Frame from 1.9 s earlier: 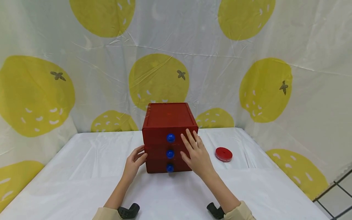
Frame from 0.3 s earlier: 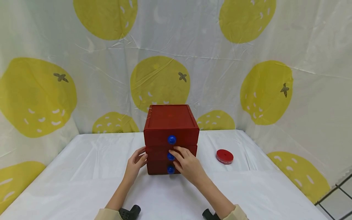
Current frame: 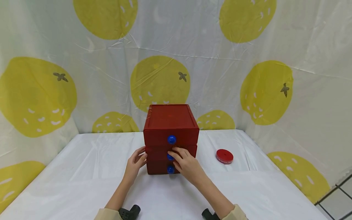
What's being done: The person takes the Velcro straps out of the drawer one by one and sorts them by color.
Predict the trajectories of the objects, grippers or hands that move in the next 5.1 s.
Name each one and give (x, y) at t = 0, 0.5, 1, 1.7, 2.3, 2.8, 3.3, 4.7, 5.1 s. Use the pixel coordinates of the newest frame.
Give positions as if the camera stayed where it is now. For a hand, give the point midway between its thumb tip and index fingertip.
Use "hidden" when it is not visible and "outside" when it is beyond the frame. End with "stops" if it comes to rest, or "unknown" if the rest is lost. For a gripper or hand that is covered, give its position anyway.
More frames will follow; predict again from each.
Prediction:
red drawer with blue knob: (169, 154) (169, 154) (168, 154) (168, 156) (169, 157) (169, 158) (170, 161) (171, 165) (171, 166)
right hand: (174, 159) (174, 160) (174, 161) (174, 163) (174, 165) (174, 168) (175, 172) (176, 180) (176, 182)

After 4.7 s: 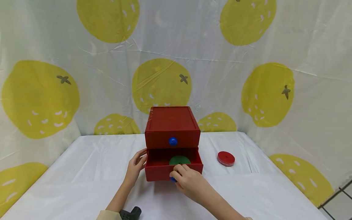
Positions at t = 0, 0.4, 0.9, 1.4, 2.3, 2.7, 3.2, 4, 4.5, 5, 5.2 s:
red drawer with blue knob: (172, 166) (172, 168) (172, 171) stops
right hand: (177, 182) (177, 184) (177, 191) (179, 195) (177, 197) (176, 192) (175, 182) (179, 169) stops

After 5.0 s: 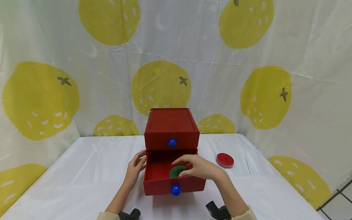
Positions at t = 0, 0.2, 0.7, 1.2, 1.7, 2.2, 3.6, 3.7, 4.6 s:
green Velcro strap roll: (179, 172) (179, 172) (179, 172) (179, 172) (178, 170) (177, 170) (176, 166) (176, 165) (190, 154)
right hand: (179, 172) (179, 171) (180, 170) (180, 173) (180, 173) (178, 175) (176, 174) (177, 173) (190, 160)

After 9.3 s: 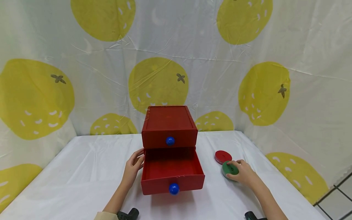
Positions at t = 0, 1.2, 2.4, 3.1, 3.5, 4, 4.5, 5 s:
right hand: (231, 171) (232, 172) (228, 164) (219, 163) (215, 165) (208, 166) (207, 168) (203, 177)

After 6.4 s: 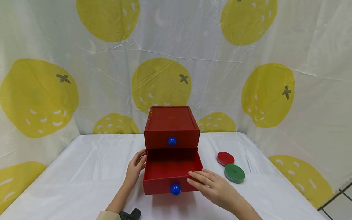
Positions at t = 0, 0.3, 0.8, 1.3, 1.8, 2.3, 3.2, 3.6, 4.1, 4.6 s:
red drawer with blue knob: (174, 174) (174, 173) (174, 172) (174, 171) (173, 170) (174, 170) (173, 165) (172, 163) (172, 162) (172, 159)
right hand: (197, 187) (197, 186) (196, 185) (194, 181) (193, 181) (194, 177) (192, 170) (191, 168) (190, 165) (189, 162)

